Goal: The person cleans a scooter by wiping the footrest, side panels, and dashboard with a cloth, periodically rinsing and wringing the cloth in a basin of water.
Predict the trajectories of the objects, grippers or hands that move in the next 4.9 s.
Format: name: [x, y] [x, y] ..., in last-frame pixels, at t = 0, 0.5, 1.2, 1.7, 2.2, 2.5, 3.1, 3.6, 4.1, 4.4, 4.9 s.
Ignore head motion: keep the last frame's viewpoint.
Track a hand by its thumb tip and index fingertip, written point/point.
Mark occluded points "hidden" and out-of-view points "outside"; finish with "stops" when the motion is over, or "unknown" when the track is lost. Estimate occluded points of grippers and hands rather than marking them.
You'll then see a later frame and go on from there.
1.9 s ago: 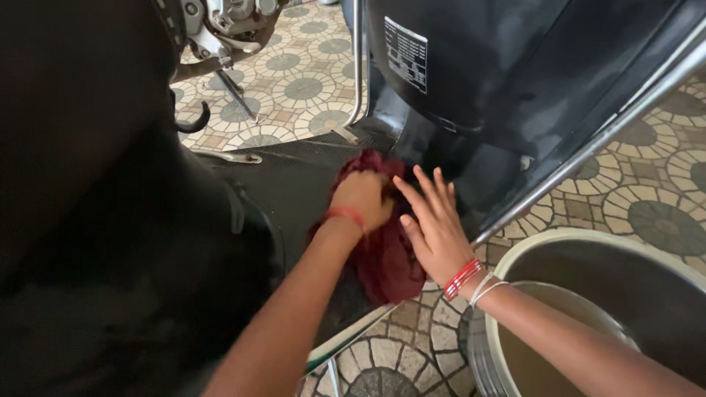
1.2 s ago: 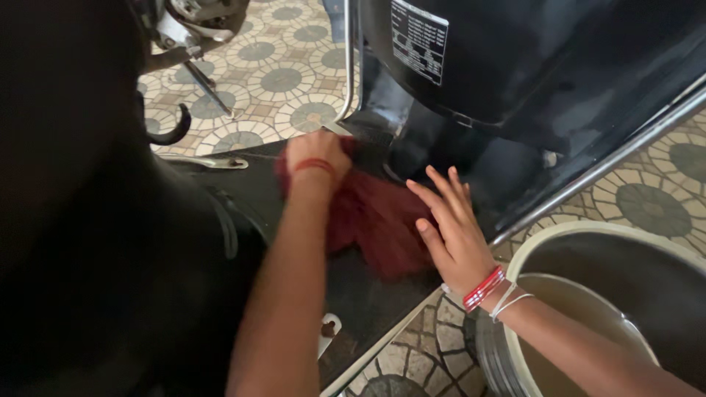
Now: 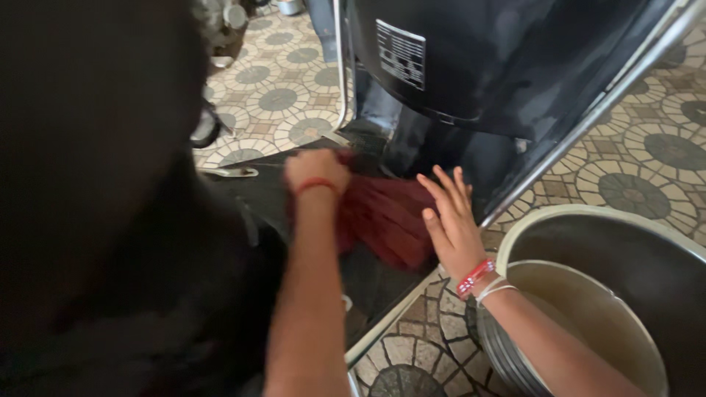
maroon cloth: [370, 212] [361, 214] [402, 300] [412, 244] [359, 340] [364, 282] [312, 357] [376, 372] [395, 285] [388, 334] [364, 265]
left hand: [337, 164]/[327, 168] [356, 177]/[323, 173] [411, 257]/[411, 242] [430, 195]/[434, 187] [381, 303]/[402, 286] [361, 214]/[365, 199] [331, 394]/[335, 362] [369, 312]/[378, 300] [393, 224]/[391, 217] [379, 299]/[378, 291] [352, 181]/[345, 156]
right hand: [425, 210]/[422, 177] [425, 209]/[421, 173] [464, 218]/[461, 173] [436, 280]/[450, 257] [348, 389]/[363, 382] [396, 311]/[406, 300] [414, 230]/[410, 216] [470, 220]/[461, 204] [474, 198]/[470, 183] [455, 197]/[449, 184] [447, 201]/[445, 186]

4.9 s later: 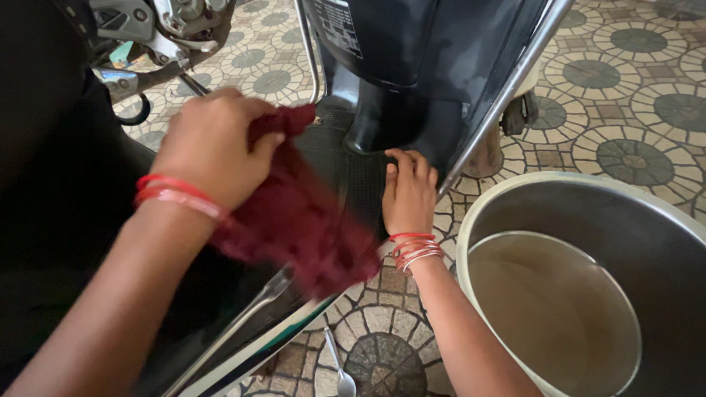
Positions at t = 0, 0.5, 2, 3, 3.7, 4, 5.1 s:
maroon cloth: [289, 210] [341, 197] [321, 216] [319, 240] [296, 160] [311, 193] [347, 197]
left hand: [274, 136]/[271, 116] [356, 202]/[349, 167] [324, 226]/[322, 197] [320, 245]/[314, 222] [300, 161]/[289, 140] [314, 203]/[305, 177] [362, 202]/[359, 177]

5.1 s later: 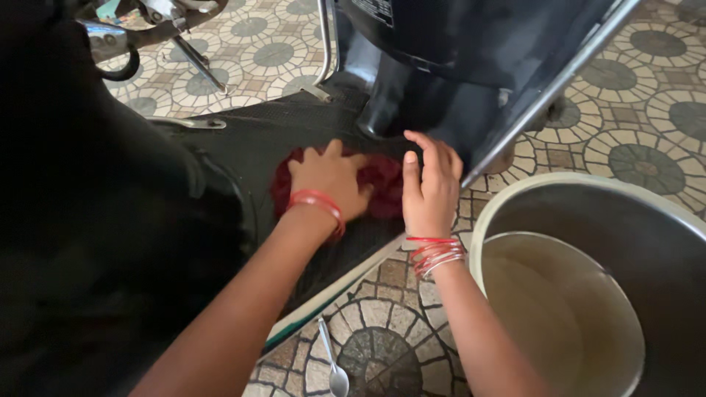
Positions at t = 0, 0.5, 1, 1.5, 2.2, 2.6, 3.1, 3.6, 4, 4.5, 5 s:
maroon cloth: [351, 183] [430, 306] [613, 286] [551, 293] [537, 316] [528, 308] [536, 296] [540, 306] [545, 334] [550, 293] [549, 282]
left hand: [368, 190]/[365, 161] [438, 303]/[442, 279] [636, 312]/[646, 251] [538, 298]/[530, 286] [509, 299]/[509, 297] [512, 298]/[511, 298] [515, 302]/[509, 303] [512, 302]/[509, 304] [515, 302]/[508, 306] [518, 301]/[513, 303] [521, 300]/[513, 304]
right hand: [410, 153]/[410, 136] [519, 217]/[467, 209] [632, 310]/[647, 252] [573, 276]/[572, 252] [566, 311]/[530, 273] [508, 336]/[503, 316] [514, 354]/[511, 302] [564, 280]/[567, 255] [557, 322]/[541, 314] [528, 351]/[519, 304] [527, 320]/[541, 270]

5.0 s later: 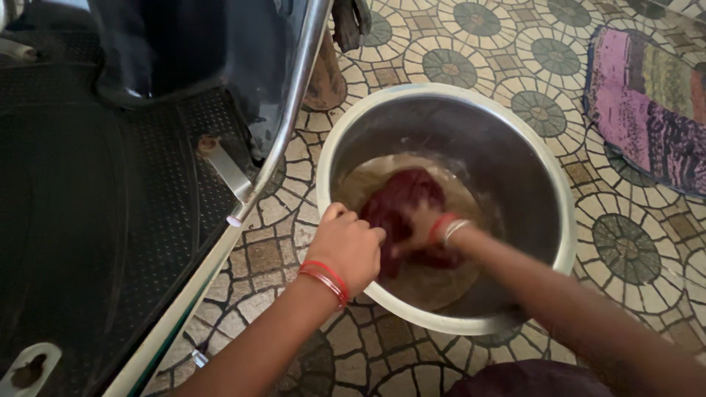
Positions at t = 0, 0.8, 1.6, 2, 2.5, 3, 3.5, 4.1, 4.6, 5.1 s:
maroon cloth: [404, 212] [461, 154] [488, 166] [450, 191] [484, 173] [465, 174] [447, 201] [458, 174] [475, 150] [501, 82]
left hand: [375, 244]/[372, 250] [385, 135]/[407, 173] [542, 190]/[500, 146] [440, 145]/[437, 153] [453, 108]/[497, 127] [503, 167]/[475, 198] [459, 188]/[447, 189] [439, 131]/[464, 144] [454, 200]/[448, 132] [425, 79]/[430, 50]
right hand: [398, 254]/[395, 204] [509, 138]/[500, 122] [494, 157]/[468, 156] [463, 177]/[473, 173] [481, 183]/[486, 166] [433, 252]/[430, 250] [432, 249]/[427, 252] [478, 158]/[471, 138] [526, 91]/[531, 76] outside

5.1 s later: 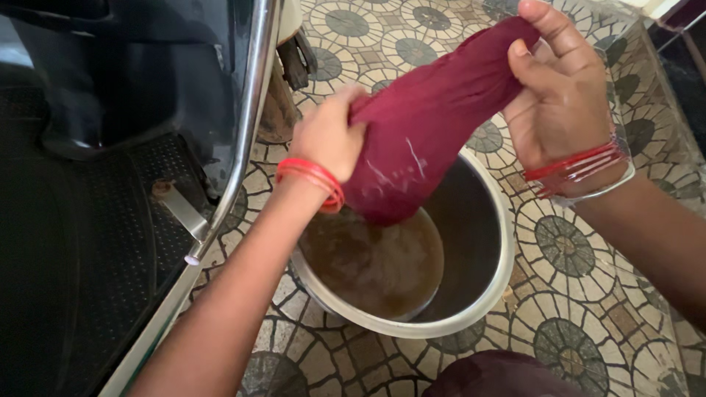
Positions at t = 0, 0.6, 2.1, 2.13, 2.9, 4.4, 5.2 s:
maroon cloth: [425, 121] [440, 142] [443, 181] [457, 186] [428, 205] hidden [336, 209]
left hand: [365, 122]/[367, 97] [439, 182]/[385, 47] [461, 173]/[438, 141] [473, 192]/[453, 154] [397, 163]/[405, 178] [412, 247]/[402, 238] [333, 191]/[315, 153]
right hand: [517, 46]/[524, 7] [484, 60]/[462, 37] [475, 181]/[426, 192] [469, 195]/[428, 189] [436, 190]/[454, 188] [381, 314]/[375, 307] [360, 143]/[349, 111]

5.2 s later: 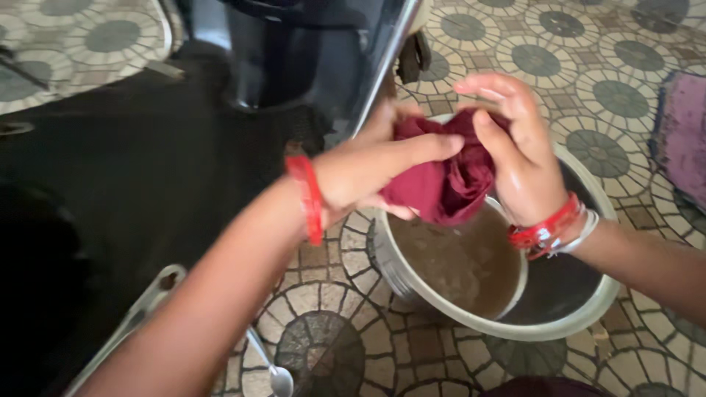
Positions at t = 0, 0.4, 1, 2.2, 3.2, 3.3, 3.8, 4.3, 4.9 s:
maroon cloth: [443, 171] [223, 135] [221, 174] [308, 130] [149, 132] [154, 118] [215, 191] [208, 247] [170, 297]
left hand: [454, 148]/[428, 122] [212, 67]/[193, 33] [263, 174]/[211, 127] [311, 131]/[305, 76] [129, 144]/[119, 130] [152, 132]/[106, 86] [197, 222]/[216, 175] [197, 280]/[202, 218] [133, 352]/[150, 284]
right hand: [479, 114]/[475, 83] [303, 144]/[258, 59] [311, 182]/[292, 152] [331, 178]/[324, 145] [230, 177]/[222, 152] [233, 181]/[222, 157] [238, 158]/[241, 103] [247, 153]/[238, 118] [225, 151]/[203, 116]

